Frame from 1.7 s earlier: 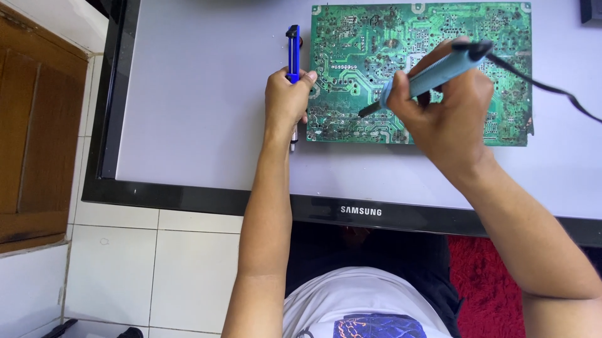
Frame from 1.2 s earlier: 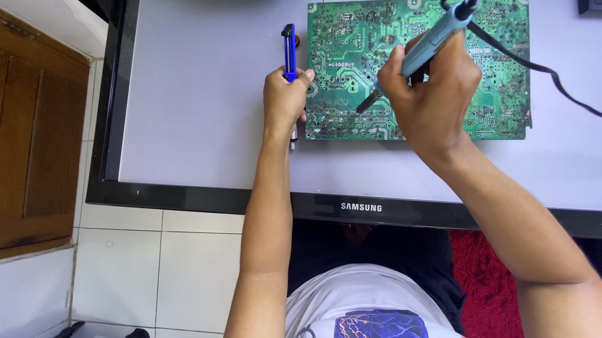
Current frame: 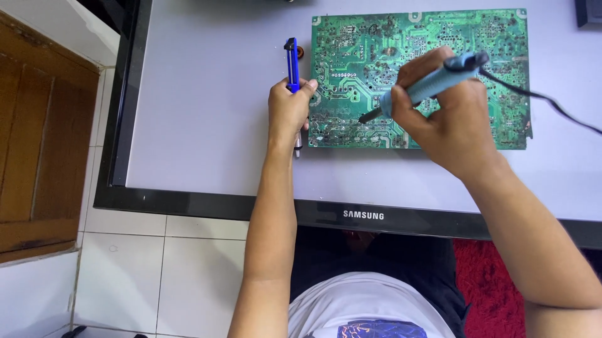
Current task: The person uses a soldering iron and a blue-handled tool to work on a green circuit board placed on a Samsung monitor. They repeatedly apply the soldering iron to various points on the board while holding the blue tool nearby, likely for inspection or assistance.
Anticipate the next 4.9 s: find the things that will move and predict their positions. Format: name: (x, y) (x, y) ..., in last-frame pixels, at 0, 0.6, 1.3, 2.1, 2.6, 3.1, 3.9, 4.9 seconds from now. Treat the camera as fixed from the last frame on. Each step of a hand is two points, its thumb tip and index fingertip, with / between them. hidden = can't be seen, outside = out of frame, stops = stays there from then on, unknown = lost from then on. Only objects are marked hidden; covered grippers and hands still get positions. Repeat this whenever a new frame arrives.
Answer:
light blue soldering iron: (416, 92) (456, 70) (453, 81) (458, 81) (451, 79) (445, 72) (459, 81) (460, 101)
right hand: (394, 90)/(399, 90) (462, 57)/(473, 49) (469, 58)/(483, 63) (454, 74)/(484, 67) (454, 63)/(489, 57) (451, 56)/(484, 50) (467, 68)/(491, 60) (462, 94)/(490, 85)

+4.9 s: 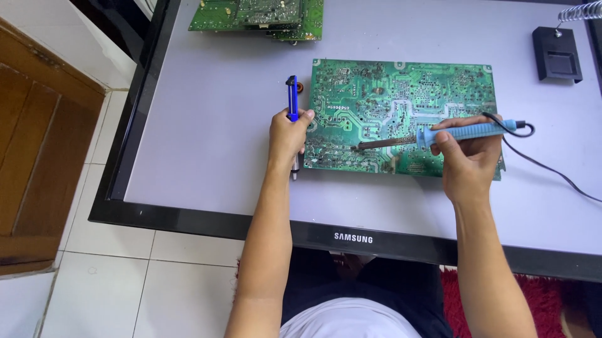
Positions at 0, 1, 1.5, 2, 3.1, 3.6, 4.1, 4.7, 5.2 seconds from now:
blue and silver desoldering pump: (293, 118) (294, 119) (295, 117) (294, 117) (260, 110) (260, 118) (290, 113) (289, 112) (291, 108)
left hand: (310, 112)/(307, 117) (311, 111)/(309, 118) (311, 111)/(309, 118) (311, 111)/(308, 118) (275, 89)/(272, 100) (222, 116)/(269, 126) (281, 97)/(301, 118) (288, 103)/(303, 106) (282, 99)/(297, 104)
right hand: (439, 132)/(463, 125) (441, 138)/(460, 130) (438, 136)/(462, 131) (435, 139)/(463, 129) (436, 118)/(462, 112) (436, 121)/(461, 115) (435, 120)/(458, 115) (437, 122)/(461, 118) (426, 129)/(457, 115)

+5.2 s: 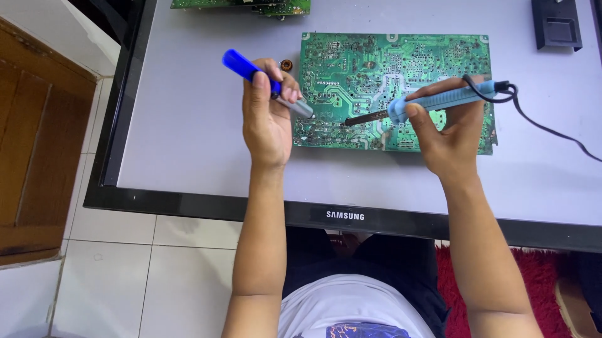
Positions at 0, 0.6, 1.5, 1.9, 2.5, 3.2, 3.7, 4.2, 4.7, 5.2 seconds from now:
light blue soldering iron: (416, 106) (400, 97) (408, 95) (392, 97) (391, 107) (413, 105) (428, 97) (448, 99) (469, 96) (430, 99)
blue and silver desoldering pump: (270, 85) (299, 87) (310, 91) (306, 91) (305, 92) (309, 89) (312, 88) (319, 87) (322, 86) (256, 93)
left hand: (260, 76)/(277, 81) (294, 77)/(308, 84) (307, 82)/(321, 85) (301, 81)/(317, 86) (301, 84)/(314, 88) (311, 84)/(325, 75) (313, 82)/(329, 65) (322, 79)/(337, 67) (339, 85)/(343, 76) (222, 87)/(267, 101)
right hand: (411, 104)/(442, 87) (384, 94)/(408, 86) (396, 92)/(422, 83) (375, 98)/(396, 91) (374, 109)/(392, 103) (404, 105)/(431, 89) (430, 91)/(457, 79) (453, 90)/(475, 86) (476, 84)/(497, 81) (435, 91)/(455, 84)

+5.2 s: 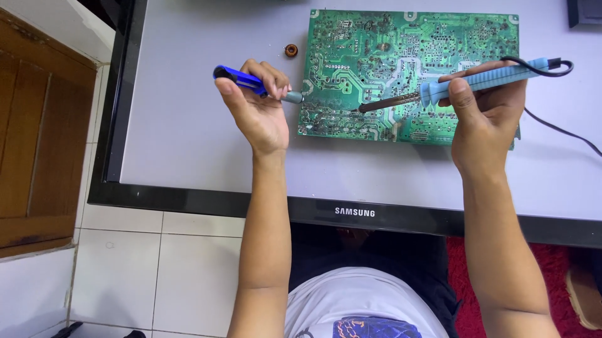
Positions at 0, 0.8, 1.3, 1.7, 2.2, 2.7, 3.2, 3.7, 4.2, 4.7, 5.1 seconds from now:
light blue soldering iron: (450, 88) (445, 85) (441, 84) (442, 85) (441, 84) (444, 85) (430, 93) (437, 111) (444, 105) (441, 106) (438, 107)
blue and silver desoldering pump: (258, 86) (276, 77) (276, 79) (282, 85) (286, 85) (282, 86) stops
left hand: (220, 82)/(270, 95) (281, 70)/(295, 67) (282, 74)/(295, 80) (289, 78)/(300, 84) (294, 81)/(302, 81) (288, 80)/(299, 85) stops
right hand: (456, 79)/(480, 71) (454, 73)/(467, 71) (448, 69)/(465, 68) (447, 72)/(466, 68) (446, 78)/(459, 71) (445, 81)/(476, 65) (428, 95)/(459, 79) (443, 120)/(461, 109) (455, 110)/(474, 96) (453, 110)/(470, 98) (446, 110)/(466, 98)

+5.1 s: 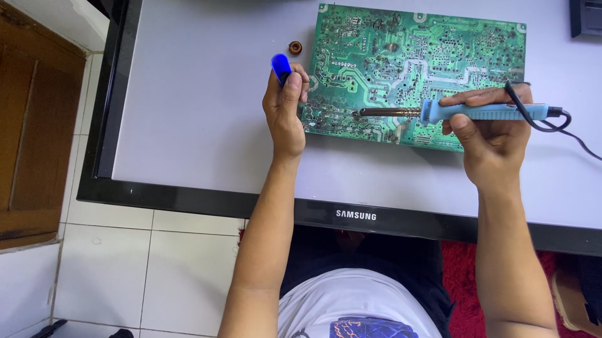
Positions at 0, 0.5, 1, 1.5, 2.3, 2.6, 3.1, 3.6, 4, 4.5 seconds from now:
light blue soldering iron: (448, 112) (423, 76) (405, 54) (440, 66) (447, 67) (451, 73) (449, 79) (444, 86) (462, 84) (449, 88)
blue and silver desoldering pump: (287, 81) (287, 84) (288, 83) (282, 82) (267, 84) (270, 84) (282, 81) (276, 82) stops
left hand: (296, 78)/(306, 84) (295, 79)/(305, 85) (295, 78)/(307, 84) (291, 78)/(302, 81) (261, 73)/(278, 79) (261, 70)/(280, 77) (278, 72)/(292, 73) (267, 74)/(285, 76) (263, 77)/(283, 78) (264, 78)/(284, 79)
right hand: (456, 115)/(477, 104) (408, 67)/(439, 59) (398, 33)/(429, 37) (442, 47)/(463, 42) (447, 46)/(469, 42) (446, 58)/(468, 49) (445, 64)/(466, 55) (426, 93)/(438, 74) (449, 73)/(466, 67) (440, 78)/(457, 72)

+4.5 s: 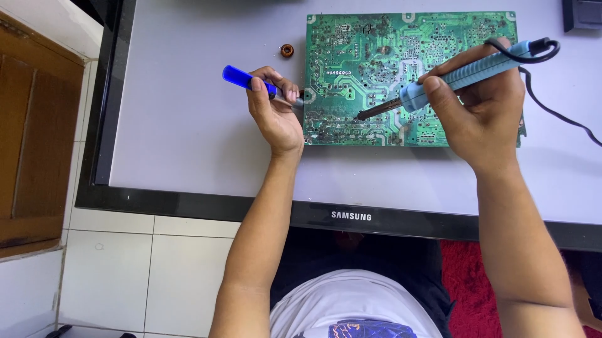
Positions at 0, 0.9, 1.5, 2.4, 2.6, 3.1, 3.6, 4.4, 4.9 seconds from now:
light blue soldering iron: (438, 86) (437, 86) (458, 90) (455, 98) (461, 96) (458, 95) (456, 102) (456, 102) (466, 122)
right hand: (429, 77)/(446, 70) (425, 76)/(436, 71) (447, 79)/(463, 73) (448, 88)/(463, 83) (464, 85)/(475, 82) (467, 96)/(472, 88) (481, 111)/(478, 102) (473, 114)/(477, 104) (482, 111)/(496, 121)

